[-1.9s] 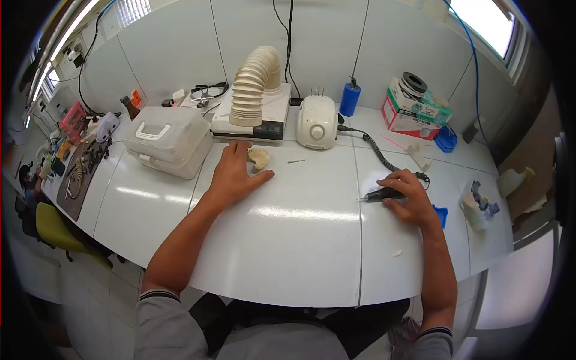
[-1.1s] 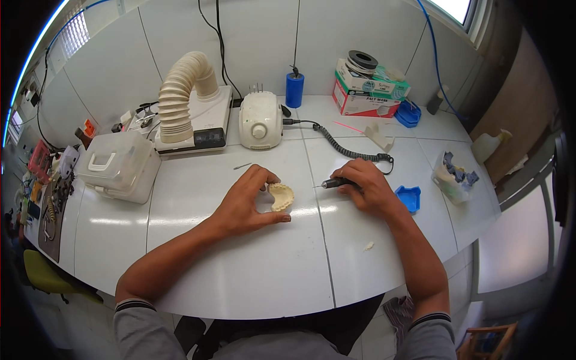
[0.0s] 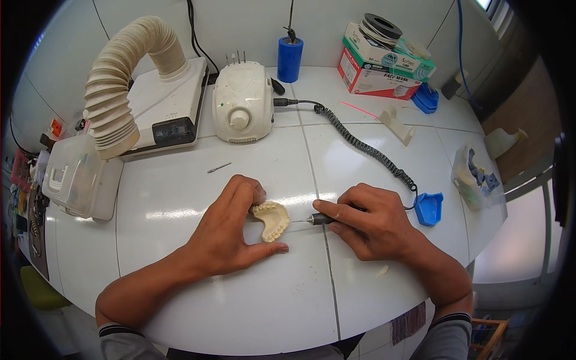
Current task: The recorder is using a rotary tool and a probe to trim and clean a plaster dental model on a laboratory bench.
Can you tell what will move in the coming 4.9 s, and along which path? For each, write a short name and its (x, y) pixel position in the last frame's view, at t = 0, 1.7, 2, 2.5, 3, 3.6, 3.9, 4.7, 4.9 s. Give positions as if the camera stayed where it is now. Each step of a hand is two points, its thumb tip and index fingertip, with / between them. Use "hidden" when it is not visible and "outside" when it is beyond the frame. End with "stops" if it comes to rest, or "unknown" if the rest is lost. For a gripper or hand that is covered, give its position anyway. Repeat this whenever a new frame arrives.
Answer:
left hand: (282, 249)/(261, 201) (289, 255)/(262, 214) unknown
right hand: (331, 227)/(318, 207) (323, 230)/(304, 206) stops

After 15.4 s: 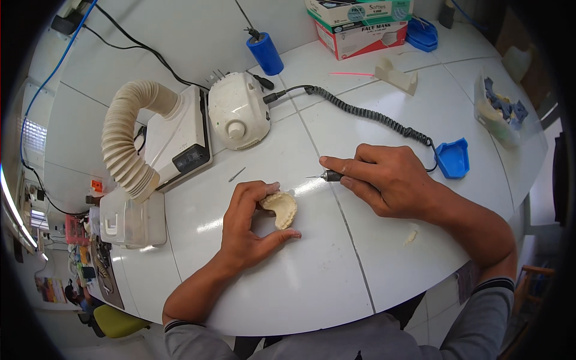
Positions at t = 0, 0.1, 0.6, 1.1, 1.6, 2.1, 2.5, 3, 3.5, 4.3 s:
cream plaster dental model: (283, 208) (281, 207) (291, 205) (289, 166) (297, 179) (292, 180) (291, 179) (288, 173) (284, 180) (291, 174)
black rotary handpiece with coiled cord: (348, 176) (349, 177) (345, 143) (358, 133) (360, 141) (359, 145) (359, 145) (359, 145) (360, 147) (365, 148)
left hand: (298, 238)/(279, 193) (295, 238)/(272, 191) (304, 233)/(281, 185) (302, 191)/(281, 147) (309, 210)/(294, 162) (305, 207)/(294, 164) (304, 209)/(287, 162) (299, 207)/(274, 152) (294, 202)/(282, 153) (295, 195)/(293, 154)
right hand: (346, 183)/(327, 163) (344, 182)/(327, 162) (342, 144)/(330, 130) (355, 132)/(344, 121) (359, 140)/(349, 127) (358, 146)/(347, 132) (357, 147)/(348, 133) (359, 148)/(347, 131) stops

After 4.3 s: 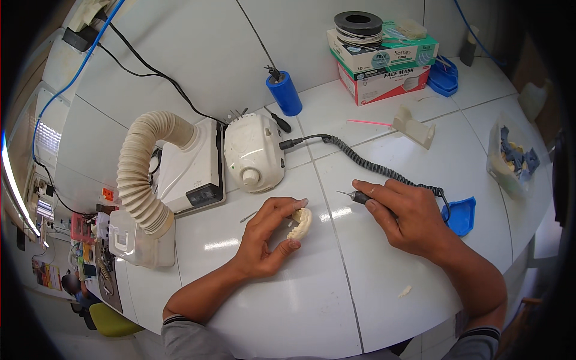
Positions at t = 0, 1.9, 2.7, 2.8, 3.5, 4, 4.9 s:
cream plaster dental model: (300, 222) (300, 224) (301, 225) (301, 225) (309, 233) stops
left hand: (301, 243)/(303, 202) (301, 243)/(305, 204) (306, 249)/(303, 208) (307, 250)/(303, 208) (320, 255)/(301, 215) (322, 253)/(302, 218) (321, 255)/(304, 220)

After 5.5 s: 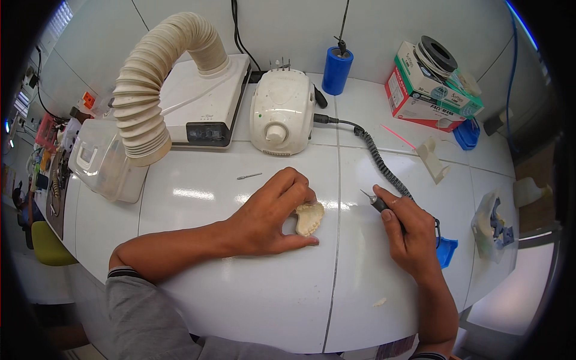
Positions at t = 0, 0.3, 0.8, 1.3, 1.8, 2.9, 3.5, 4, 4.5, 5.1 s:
black rotary handpiece with coiled cord: (387, 212) (387, 212) (387, 213) (387, 213) (387, 213) (363, 240) (358, 238) stops
right hand: (385, 211)/(379, 187) (384, 211)/(379, 187) (385, 211)/(379, 187) (385, 212)/(379, 187) (385, 211)/(379, 187) (350, 241)/(363, 236) (343, 241)/(361, 240) stops

